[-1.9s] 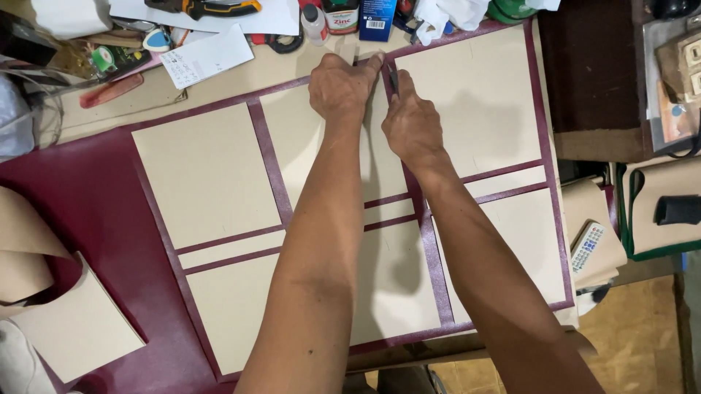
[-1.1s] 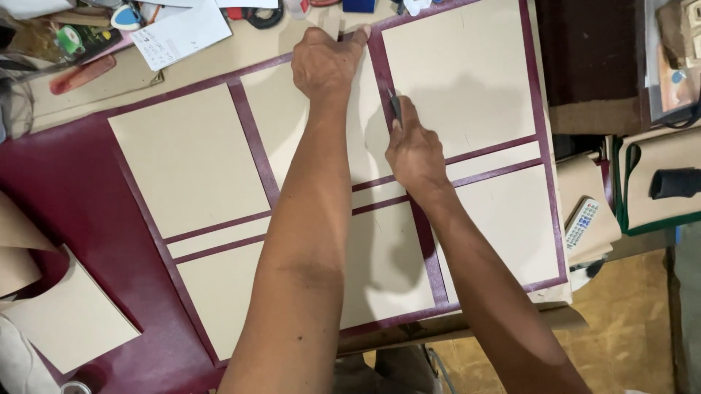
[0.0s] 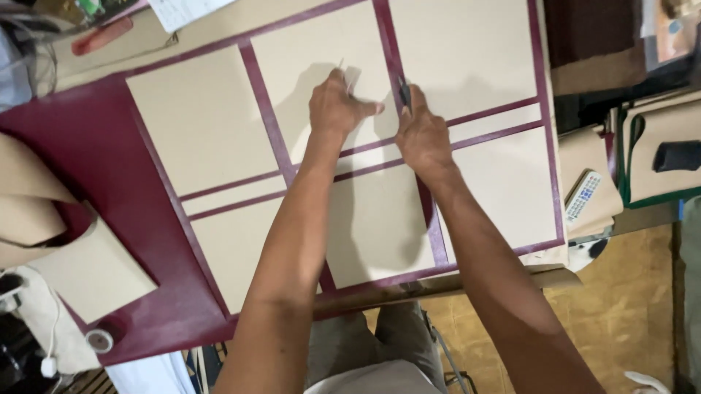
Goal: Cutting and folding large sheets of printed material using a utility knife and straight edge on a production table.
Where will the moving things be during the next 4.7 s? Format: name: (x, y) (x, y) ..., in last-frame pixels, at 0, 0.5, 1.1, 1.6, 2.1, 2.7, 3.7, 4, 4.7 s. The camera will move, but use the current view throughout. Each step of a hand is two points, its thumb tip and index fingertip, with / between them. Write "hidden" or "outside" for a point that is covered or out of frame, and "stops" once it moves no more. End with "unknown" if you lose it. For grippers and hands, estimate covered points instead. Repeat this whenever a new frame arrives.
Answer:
utility knife: (404, 93) (414, 132) (422, 165) (420, 166) (429, 194) (437, 226) (446, 259) (447, 270) (457, 301)
narrow cardboard strip: (349, 74) (351, 73) (363, 84) (367, 192) stops
left hand: (384, 109)/(350, 93) (383, 108)/(346, 87) (370, 101)/(350, 83) (385, 215)/(361, 189) (389, 216)/(362, 188) (390, 219)/(362, 191) (393, 212)/(367, 193) stops
right hand: (406, 108)/(414, 87) (417, 147)/(422, 124) (423, 180)/(428, 160) (421, 185)/(423, 160) (432, 211)/(432, 187) (437, 244)/(439, 220) (442, 282)/(455, 255) (447, 289)/(455, 263) (458, 322)/(465, 299)

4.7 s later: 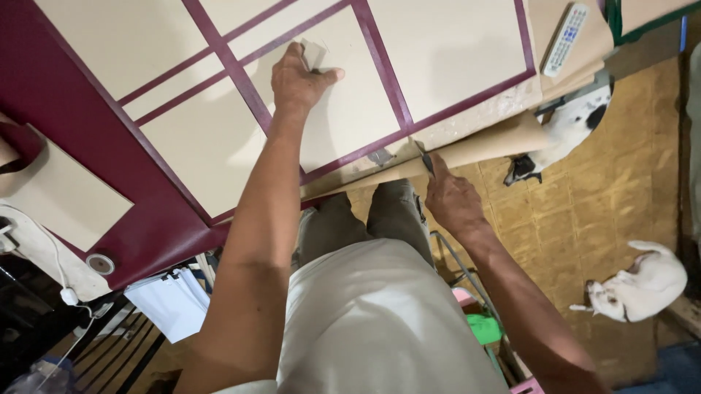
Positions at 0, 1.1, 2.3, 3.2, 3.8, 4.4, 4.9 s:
utility knife: (427, 162) outside outside outside outside (213, 34) (241, 71)
narrow cardboard strip: (312, 54) outside outside outside outside outside outside
left hand: (341, 72)/(313, 59) outside outside outside (154, 7)/(124, 4) (173, 17)/(141, 8) (173, 13)/(145, 7)
right hand: (431, 182)/(436, 159) outside outside (185, 1)/outside (189, 10)/outside (220, 56)/(220, 25) (254, 91)/(244, 62)

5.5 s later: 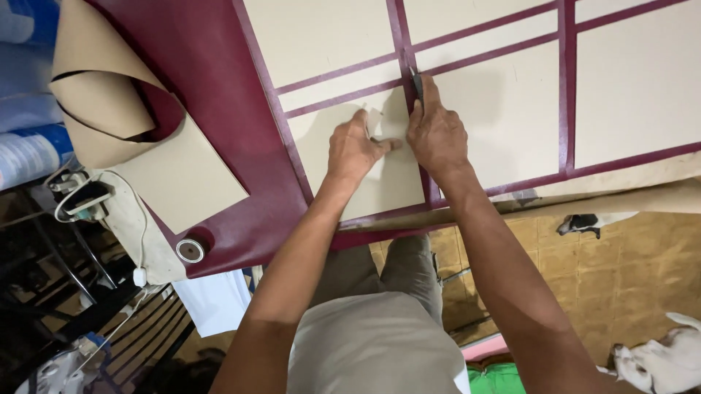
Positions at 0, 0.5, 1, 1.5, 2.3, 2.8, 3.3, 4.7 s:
utility knife: (417, 85) (425, 127) (429, 151) (434, 183) (445, 231) (480, 248) (648, 208) outside
narrow cardboard strip: (373, 118) (374, 121) (374, 123) (373, 122) (375, 123) (376, 122) (380, 122) outside
maroon book cover with boards: (635, 44) (635, 44) (635, 44) (635, 44) (635, 44) (635, 44) (635, 44) (666, 12)
left hand: (395, 144)/(373, 131) (395, 144)/(373, 133) (393, 143)/(372, 132) (401, 144)/(371, 126) (397, 143)/(373, 137) (396, 143)/(373, 134) (384, 128)/(375, 135) outside
right hand: (421, 107)/(424, 81) (428, 147)/(432, 122) (430, 171)/(435, 146) (434, 201)/(443, 176) (447, 251)/(450, 228) (473, 264)/(470, 251) (632, 188)/(635, 188) outside

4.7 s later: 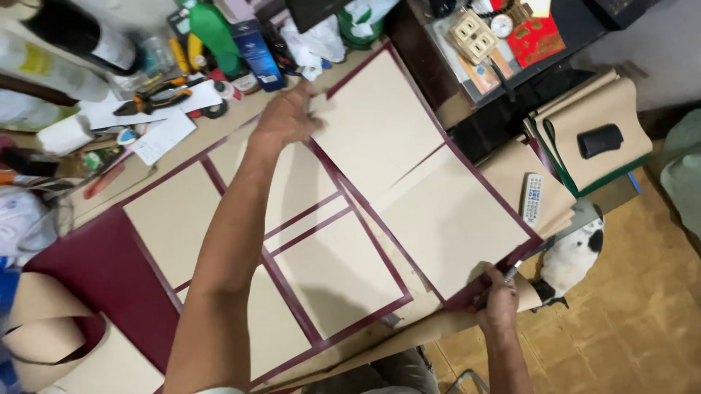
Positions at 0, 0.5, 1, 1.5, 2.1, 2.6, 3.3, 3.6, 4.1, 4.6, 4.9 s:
utility knife: (504, 280) (501, 257) hidden hidden hidden (400, 294) (386, 303) (380, 307) (382, 306) (390, 299) (389, 297)
narrow cardboard strip: (318, 105) (405, 268) (209, 122) (192, 132) (272, 276) (283, 328) (127, 239) (135, 203) (113, 207) (122, 211) (121, 226)
maroon book cover with boards: (414, 181) (394, 250) (493, 309) (529, 331) (532, 359) (226, 325) (253, 294) (244, 288) (251, 286) (264, 289) (263, 286)
maroon book cover with boards: (307, 223) (307, 223) (307, 223) (314, 202) (346, 233) (369, 233) (371, 235) stops
left hand: (321, 120)/(316, 92) (451, 295)/(452, 270) (242, 135)/(237, 124) (235, 118)/(225, 109) (321, 271)/(334, 256) (341, 328)/(341, 318) (174, 192)/(165, 174) (165, 172)/(162, 179) (165, 208)/(154, 172) (167, 229)/(156, 185) (181, 243)/(168, 196)
right hand: (487, 262)/(494, 268) (480, 225)/(485, 230) unknown

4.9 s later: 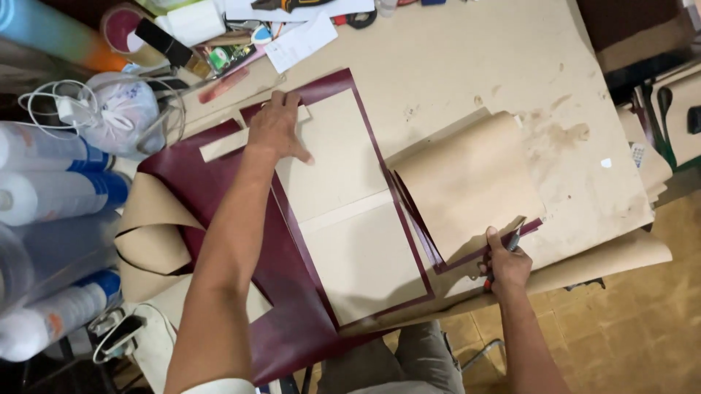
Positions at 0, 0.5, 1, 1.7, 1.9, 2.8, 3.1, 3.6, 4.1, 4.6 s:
narrow cardboard strip: (246, 136) (236, 123) (250, 119) (230, 116) (263, 218) (292, 254) (285, 249) (291, 245) (410, 186) (530, 126)
maroon book cover with boards: (469, 194) (468, 198) (470, 197) (467, 198) (474, 194) (473, 194) (467, 189) (467, 191) (492, 123) (484, 213)
maroon book cover with boards: (467, 187) (467, 192) (470, 192) (464, 190) (468, 183) (458, 175) (454, 173) (453, 176) (474, 114) (458, 198)
maroon book cover with boards: (346, 211) (345, 211) (348, 215) (346, 218) (372, 256) (377, 261) (373, 264) (376, 287) (470, 209) (469, 183)
left hand: (307, 163)/(297, 109) (287, 135)/(286, 96) (290, 120)/(283, 104) (302, 145)/(295, 110) (335, 234)/(343, 216) (351, 255)/(349, 210) (350, 260)/(349, 227) (363, 291)/(354, 251) (452, 223)/(438, 192) (462, 176)/(446, 134)
right hand: (490, 232)/(491, 255) (491, 233)/(492, 257) (493, 232)/(494, 257) (493, 231)/(495, 254) (492, 232)/(495, 253) (493, 234)/(501, 251) (492, 230)/(500, 246) (489, 231)/(497, 248) (493, 243)/(490, 248) (514, 239)/(502, 249)

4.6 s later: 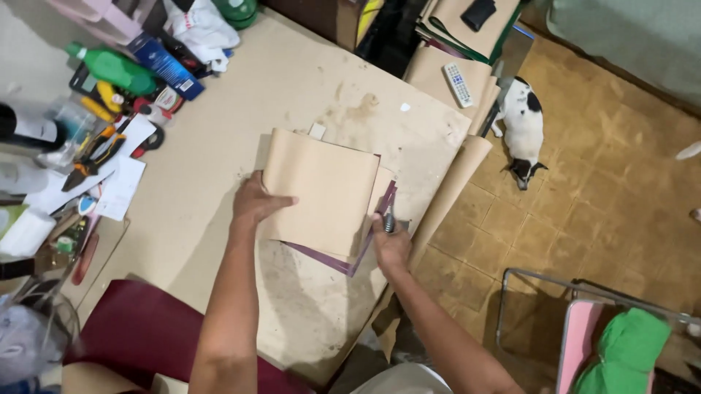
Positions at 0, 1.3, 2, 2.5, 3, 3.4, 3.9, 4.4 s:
utility knife: (389, 221) hidden hidden (465, 225) (479, 210) (486, 203) (492, 196) (469, 86)
narrow cardboard strip: (317, 132) hidden hidden hidden hidden (442, 40) (423, 47) (407, 52)
maroon book cover with boards: (337, 213) (411, 244) (374, 142) (341, 157) (456, 91) (494, 7) (453, 90) (450, 94)
maroon book cover with boards: (332, 208) (402, 242) (359, 136) (332, 149) (453, 81) outside (452, 85) (449, 93)
maroon book cover with boards: (323, 195) (366, 258) (331, 128) (309, 141) (449, 71) outside (451, 82) (447, 90)
white remote control: (458, 85) (458, 85) (458, 85) (458, 85) (469, 121) (477, 147) (488, 181) (462, 78)
left hand: (293, 203)/(268, 178) (318, 285)/(335, 257) (288, 190)/(298, 166) (277, 198)/(276, 174) (434, 65)/(415, 61) outside (438, 72)/(427, 72) (442, 26)/(439, 29)
right hand: (373, 217)/(378, 227) (388, 176)/(386, 182) (421, 239)/(414, 235) (441, 217)/(439, 224) (482, 113)/(486, 113) (456, 115)/(456, 119) (483, 197)/(493, 189) (462, 87)/(471, 85)

